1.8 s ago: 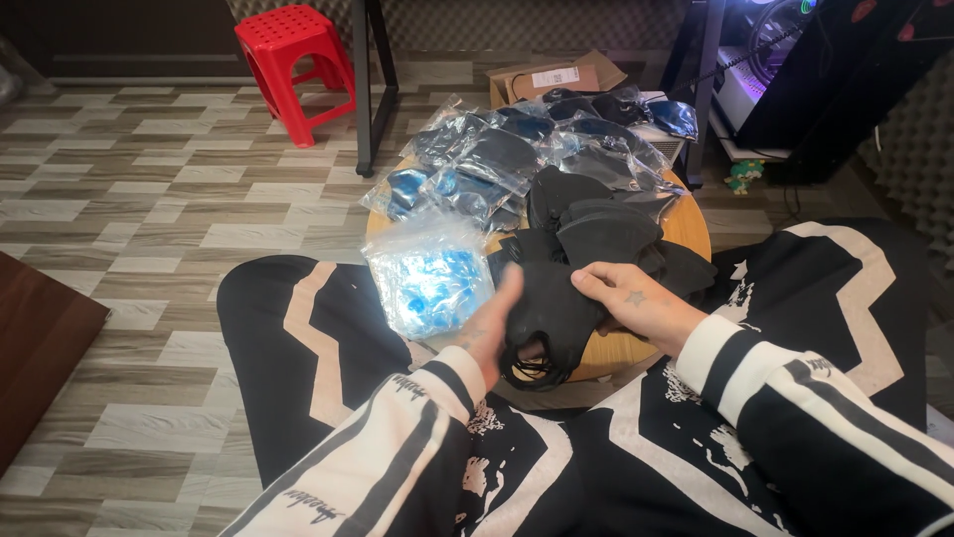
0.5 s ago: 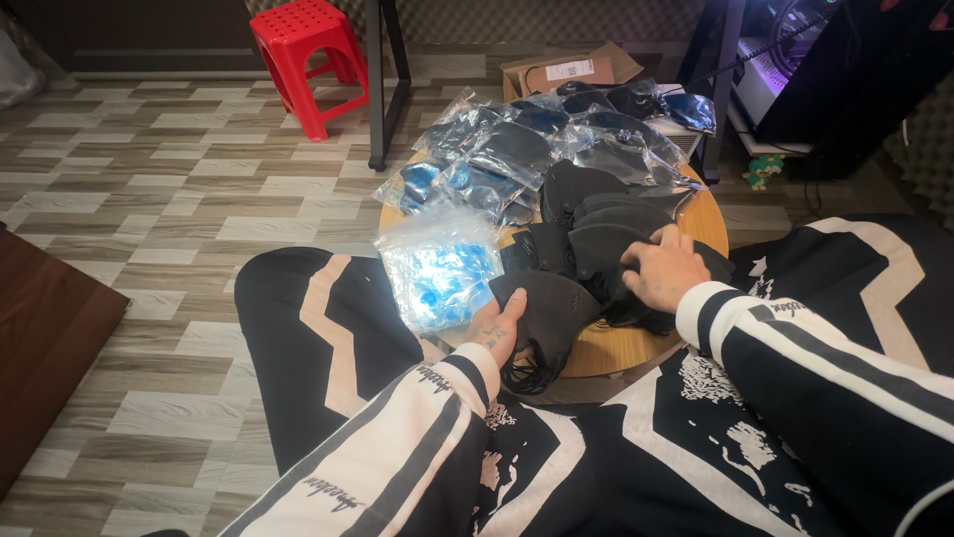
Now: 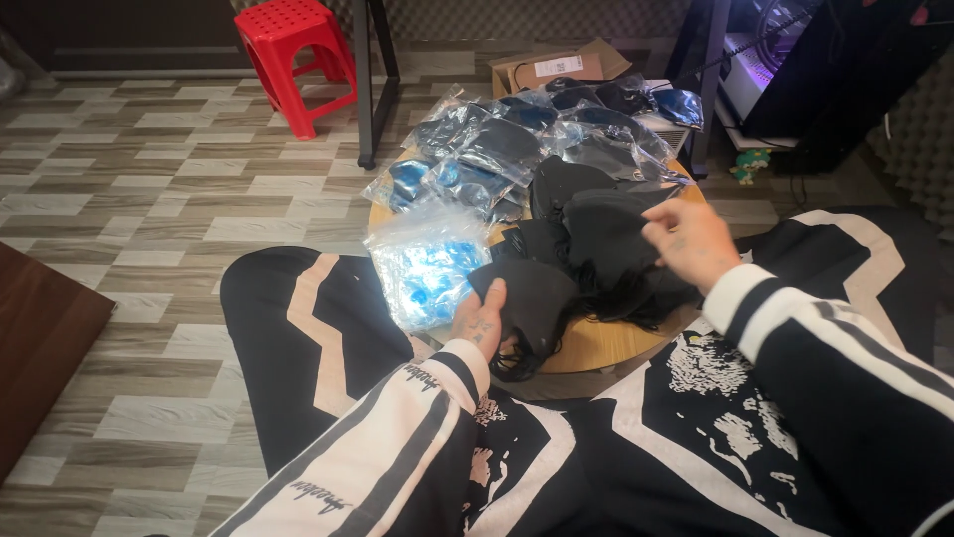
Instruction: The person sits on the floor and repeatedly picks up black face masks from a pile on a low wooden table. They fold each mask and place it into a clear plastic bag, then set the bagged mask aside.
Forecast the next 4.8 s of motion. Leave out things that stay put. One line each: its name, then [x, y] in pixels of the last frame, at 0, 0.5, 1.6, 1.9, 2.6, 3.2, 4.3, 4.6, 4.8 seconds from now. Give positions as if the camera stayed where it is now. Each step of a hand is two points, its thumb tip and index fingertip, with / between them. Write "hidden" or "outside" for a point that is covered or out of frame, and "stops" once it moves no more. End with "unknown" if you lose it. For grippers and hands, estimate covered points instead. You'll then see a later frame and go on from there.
stack of black face masks: [531, 301] [508, 293] [543, 306] [545, 307] [535, 303] [535, 306] [519, 297] [520, 292] [504, 284]
black face mask: [608, 239] [547, 297] [546, 302] [548, 302] [538, 302] [539, 305] [522, 296] [523, 290] hidden
black face mask: hidden [616, 235] [616, 235] [616, 235] [616, 235] [614, 239] [618, 232] [626, 245] [552, 304]
left hand: [496, 277]/[483, 286] [520, 268]/[505, 282] [499, 249]/[528, 245] [496, 250]/[529, 252] [501, 284]/[487, 295] [508, 285]/[491, 295] [486, 277]/[473, 290] [478, 282]/[466, 291] [499, 273]/[485, 282]
right hand: [650, 228]/[647, 217] [593, 281]/[588, 269] [575, 278]/[558, 304] [574, 275]/[561, 298] [617, 278]/[623, 252] [616, 285]/[617, 263] [664, 230]/[663, 220] [672, 234]/[659, 230] [590, 284]/[575, 279]

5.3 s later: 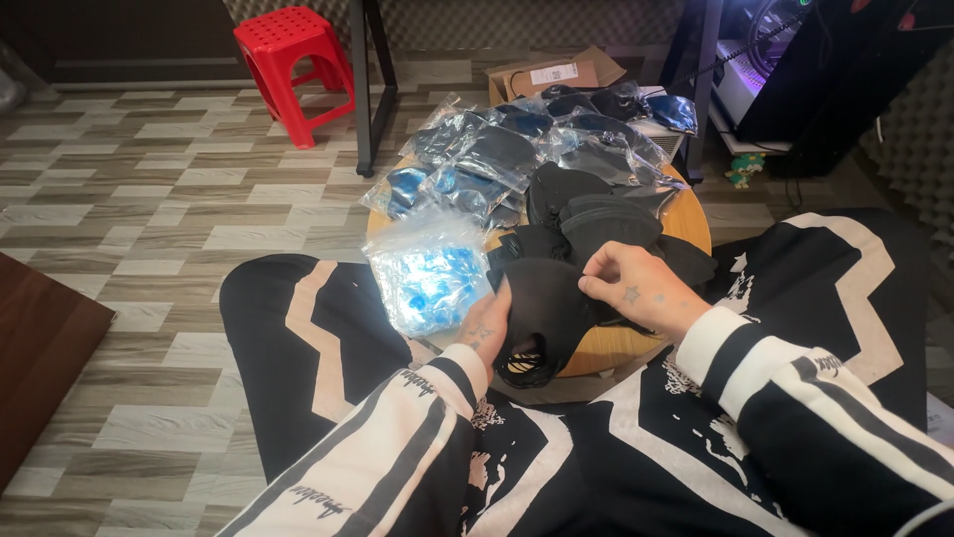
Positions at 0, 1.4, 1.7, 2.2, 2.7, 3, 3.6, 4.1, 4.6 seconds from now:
stack of black face masks: [537, 310] [559, 322] [566, 293] [585, 276] [581, 282] [580, 281] [580, 279] [607, 235] [604, 216]
clear plastic bag: [428, 274] [428, 274] [428, 274] [428, 274] [431, 268] [432, 265] [430, 242] [469, 266] [524, 278]
left hand: [525, 260]/[513, 287] [541, 296]/[532, 288] [532, 286]/[523, 282] [473, 289]/[437, 276] [434, 273]/[400, 267] [422, 260]/[388, 256] [396, 223]/[398, 229] [496, 249]/[484, 243] [538, 271]/[525, 265]
right hand: [584, 284]/[585, 280] [574, 278]/[573, 295] [555, 285]/[568, 282] [593, 269]/[595, 277] [587, 275]/[585, 289] [588, 277]/[588, 290] [586, 276]/[588, 281] [608, 229]/[613, 236] [610, 215]/[610, 200]

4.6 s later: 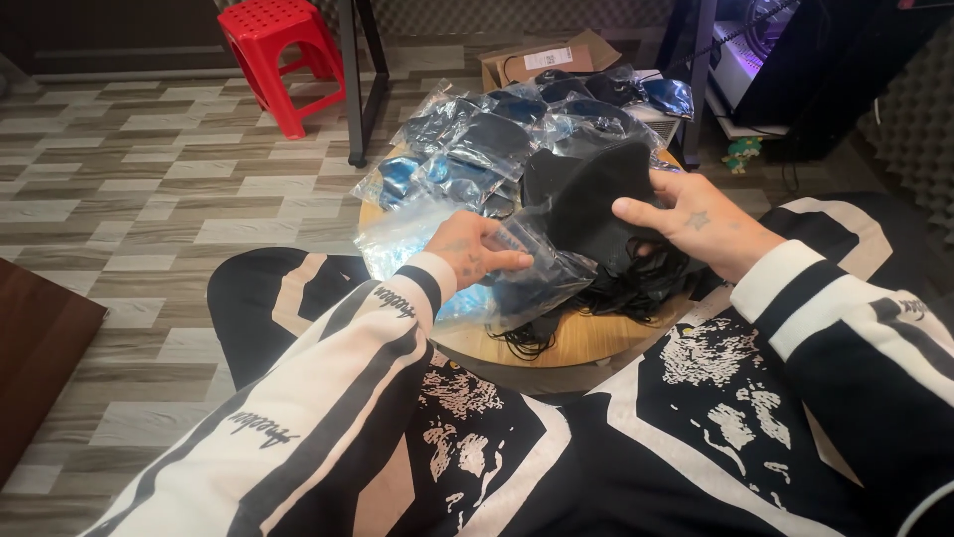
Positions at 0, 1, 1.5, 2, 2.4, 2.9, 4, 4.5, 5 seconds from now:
stack of black face masks: [599, 206] [592, 228] [563, 264] [562, 268] [508, 226] [549, 210] hidden hidden hidden
clear plastic bag: [517, 272] [550, 258] [567, 259] [566, 261] [515, 213] [550, 194] hidden hidden hidden
left hand: [532, 263]/[519, 257] [557, 246]/[542, 233] [546, 219]/[506, 172] [552, 252]/[538, 240] [493, 210]/[470, 211] [521, 223]/[516, 222] [518, 269]/[515, 271] [515, 272]/[518, 274] [519, 278]/[521, 280]
right hand: [605, 205]/[604, 189] [613, 247]/[607, 245] [594, 274]/[598, 276] [572, 269]/[584, 282] [629, 232]/[621, 230] [590, 245]/[590, 250] unknown

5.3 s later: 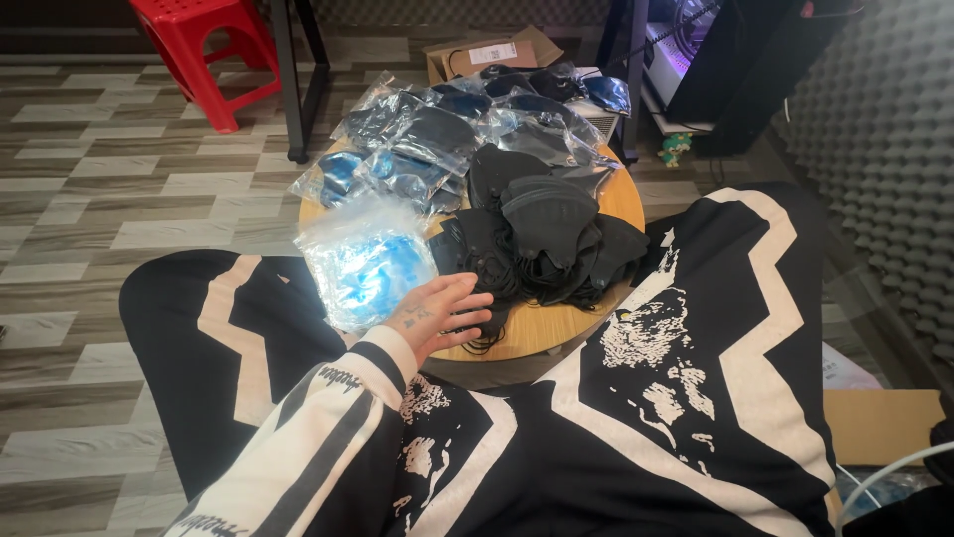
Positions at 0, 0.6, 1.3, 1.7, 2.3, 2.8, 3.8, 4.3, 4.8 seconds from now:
black face mask: [549, 216] [549, 216] [549, 216] [549, 216] [549, 216] [549, 216] [544, 220] [567, 221] [504, 289]
left hand: [472, 277]/[474, 279] [473, 281]/[475, 283] [468, 288]/[469, 288] [471, 293]/[471, 293] [464, 300]/[466, 304] [464, 306]/[465, 316] [469, 316]/[468, 314] [470, 306]/[470, 308] [499, 267]/[487, 270]
right hand: [899, 241]/[882, 208] [883, 258]/[870, 233] [835, 283]/[823, 266] unknown

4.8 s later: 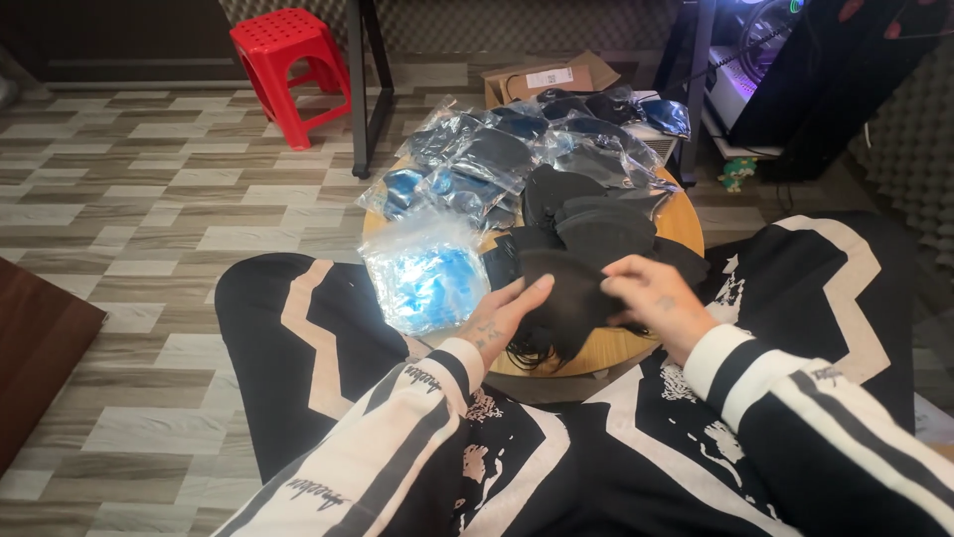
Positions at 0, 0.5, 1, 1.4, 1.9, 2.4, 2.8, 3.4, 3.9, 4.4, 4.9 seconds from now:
black face mask: [562, 298] [521, 312] [522, 311] [525, 306] [525, 306] [513, 297] [499, 293] hidden hidden hidden hidden
black face mask: [605, 239] [605, 239] [605, 239] [605, 242] [604, 246] [590, 285] [542, 319] [548, 324] [556, 320] [556, 321] [524, 319]
left hand: [560, 276]/[543, 281] [499, 293]/[485, 307] [498, 293]/[487, 308] [504, 285]/[494, 302] [505, 287]/[496, 302] [505, 280]/[495, 293] [531, 288]/[519, 296] [525, 282]/[504, 305] [515, 269]/[529, 262] [546, 284]/[546, 291] [511, 296]/[495, 307]
right hand: [604, 283]/[601, 273] [604, 302]/[594, 295] [627, 269]/[618, 259] [622, 281]/[619, 261] [640, 249]/[641, 236] [629, 271]/[619, 264] [579, 307]/[582, 303] [581, 297]/[578, 291] [589, 296]/[569, 301] [585, 294]/[567, 302] [612, 282]/[611, 266]

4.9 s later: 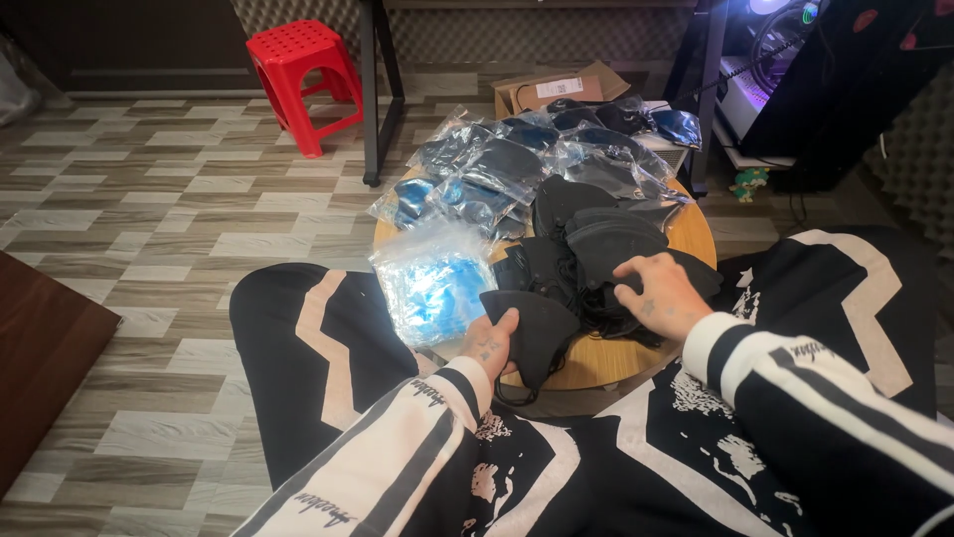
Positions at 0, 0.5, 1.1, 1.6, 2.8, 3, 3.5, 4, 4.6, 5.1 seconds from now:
black face mask: [616, 248] [614, 254] [620, 252] [541, 314] [558, 334] [555, 323] [560, 328] [537, 327] stops
left hand: [520, 305]/[504, 316] [523, 306]/[506, 317] [515, 296]/[497, 305] [527, 295]/[511, 303] [537, 278]/[526, 304] [507, 267]/[527, 259] [554, 278]/[540, 291] [520, 301]/[501, 315] [508, 311]/[493, 323] [508, 309]/[495, 320]
right hand: [621, 292]/[620, 276] [630, 289]/[628, 269] [661, 244]/[660, 231] [585, 302]/[574, 294] [583, 306]/[570, 316] [591, 302]/[571, 312] [582, 300]/[568, 310] [630, 273]/[629, 258] [621, 290]/[626, 275] [646, 262]/[647, 257]

